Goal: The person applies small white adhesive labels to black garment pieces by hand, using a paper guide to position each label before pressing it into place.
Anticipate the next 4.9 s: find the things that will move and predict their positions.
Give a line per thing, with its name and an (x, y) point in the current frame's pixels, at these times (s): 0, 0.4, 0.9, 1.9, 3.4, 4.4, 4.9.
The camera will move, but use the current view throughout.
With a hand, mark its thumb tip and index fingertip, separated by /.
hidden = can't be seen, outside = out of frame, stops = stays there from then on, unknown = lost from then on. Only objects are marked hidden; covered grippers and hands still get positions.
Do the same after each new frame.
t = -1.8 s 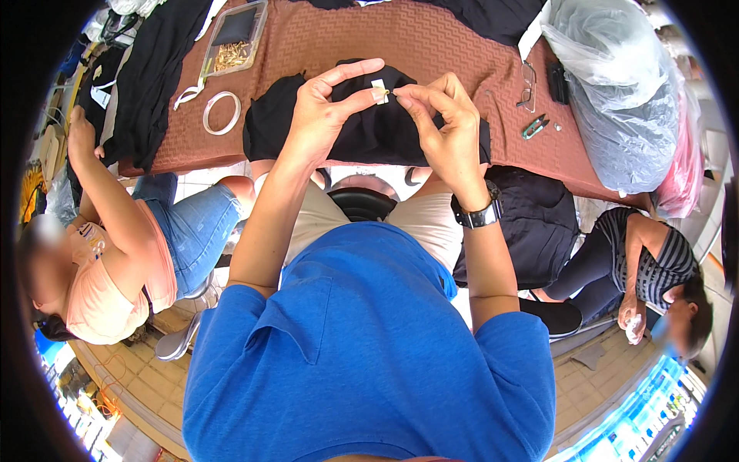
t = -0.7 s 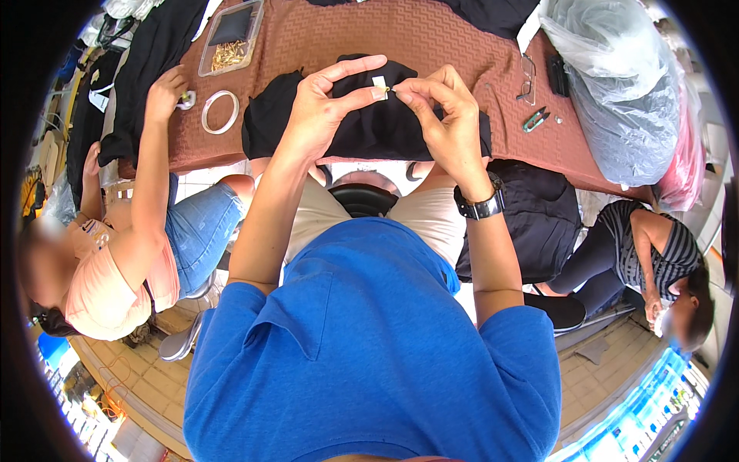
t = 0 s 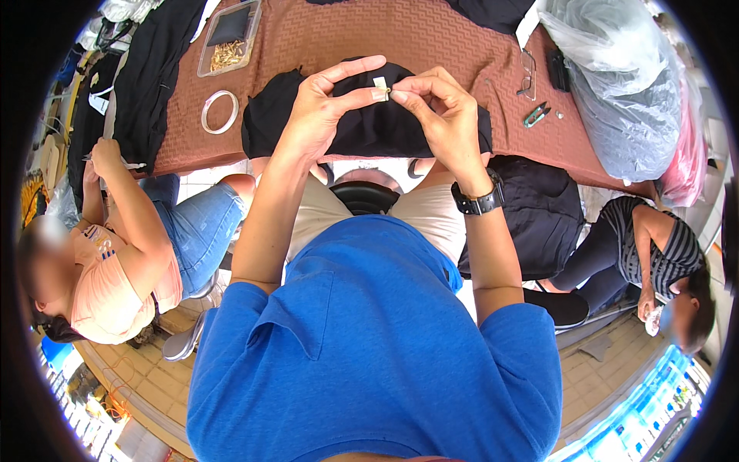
small white label with gold trim: (381, 88) (386, 84) (372, 80) (368, 77) (377, 84) stops
left hand: (380, 96)/(381, 64) (387, 91)/(386, 61) (375, 86)/(374, 58) (370, 85)/(368, 55) (379, 93)/(377, 60) stops
right hand: (399, 94)/(397, 87) (402, 92)/(396, 83) (702, 168)/(703, 152) (462, 90)/(457, 77) (405, 93)/(400, 83) stops

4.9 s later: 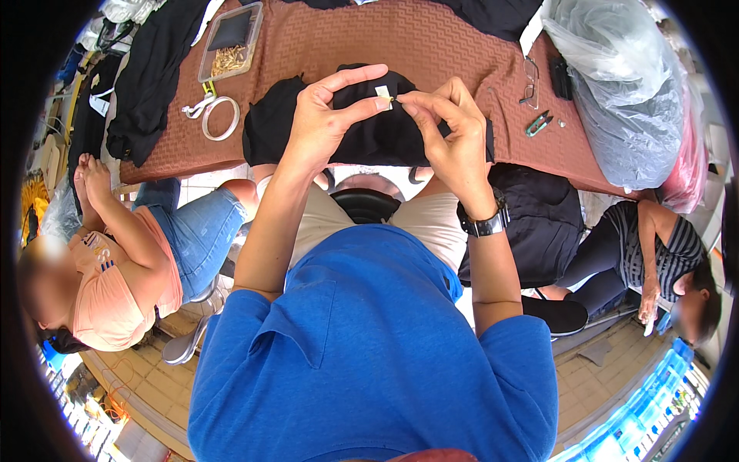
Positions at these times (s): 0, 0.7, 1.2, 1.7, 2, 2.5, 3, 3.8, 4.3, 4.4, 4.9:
left hand: (385, 106)/(384, 72) (384, 111)/(387, 80) (388, 107)/(387, 77) (388, 106)/(387, 81) (389, 111)/(388, 84) (367, 104)/(369, 79) (380, 103)/(380, 76) (385, 107)/(384, 73) (387, 107)/(386, 73) (387, 107)/(387, 73) (391, 109)/(392, 76)

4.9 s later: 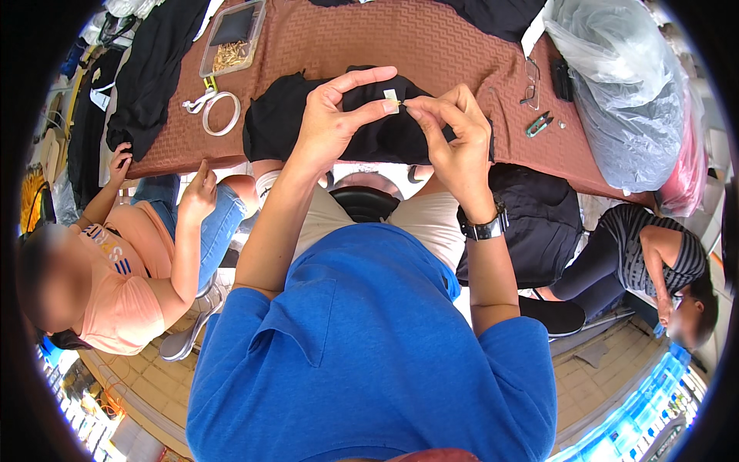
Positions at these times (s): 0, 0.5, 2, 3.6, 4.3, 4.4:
small white label with gold trim: (391, 99) (394, 99) (395, 105) (373, 92) stops
left hand: (393, 106)/(394, 74) (394, 106)/(396, 73) (394, 112)/(397, 81) (377, 98)/(376, 72) (380, 97)/(376, 64) (380, 97)/(377, 64)

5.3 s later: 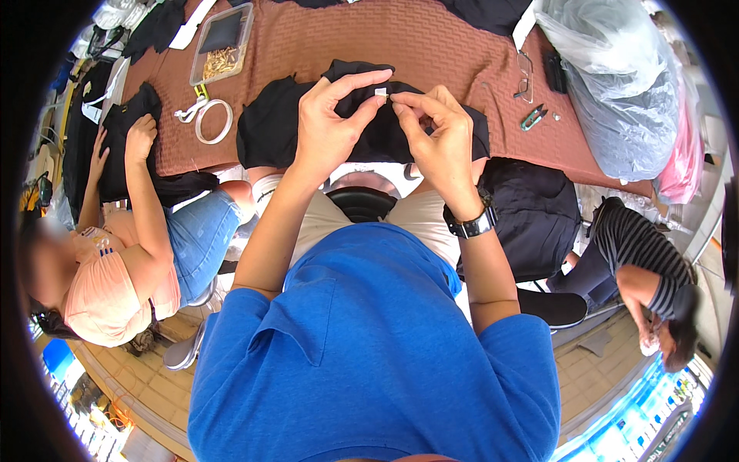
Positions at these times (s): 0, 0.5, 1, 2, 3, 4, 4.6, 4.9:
black garment piece: (374, 132) (378, 132) (377, 133) (359, 118) (363, 124) (354, 124) (357, 101) (371, 108)
left hand: (380, 101)/(387, 72) (378, 106)/(393, 80) (375, 114)/(383, 75) (326, 95)/(347, 102) (358, 114)/(370, 114) (343, 99)/(356, 97) (334, 46)/(339, 41) (342, 62)/(360, 60)
right hand: (402, 108)/(398, 97) (397, 108)/(395, 100) (396, 91)/(399, 94) (345, 191)/(339, 185) (524, 93)/(520, 85) (701, 307)/(704, 300) (399, 31)/(397, 34) (416, 61)/(419, 63)

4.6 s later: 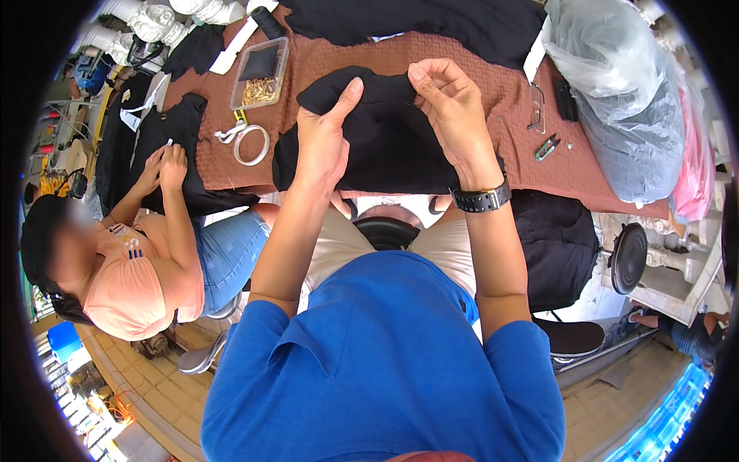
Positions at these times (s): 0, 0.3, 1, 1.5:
black garment piece: (381, 134) (394, 141) (408, 152) (405, 152)
left hand: (361, 85)/(366, 80) (369, 98)/(384, 97) (399, 123)/(419, 128) (398, 127)/(413, 134)
right hand: (416, 71)/(415, 73) (432, 98)/(436, 99) (450, 122)/(454, 123) (427, 139)/(437, 140)

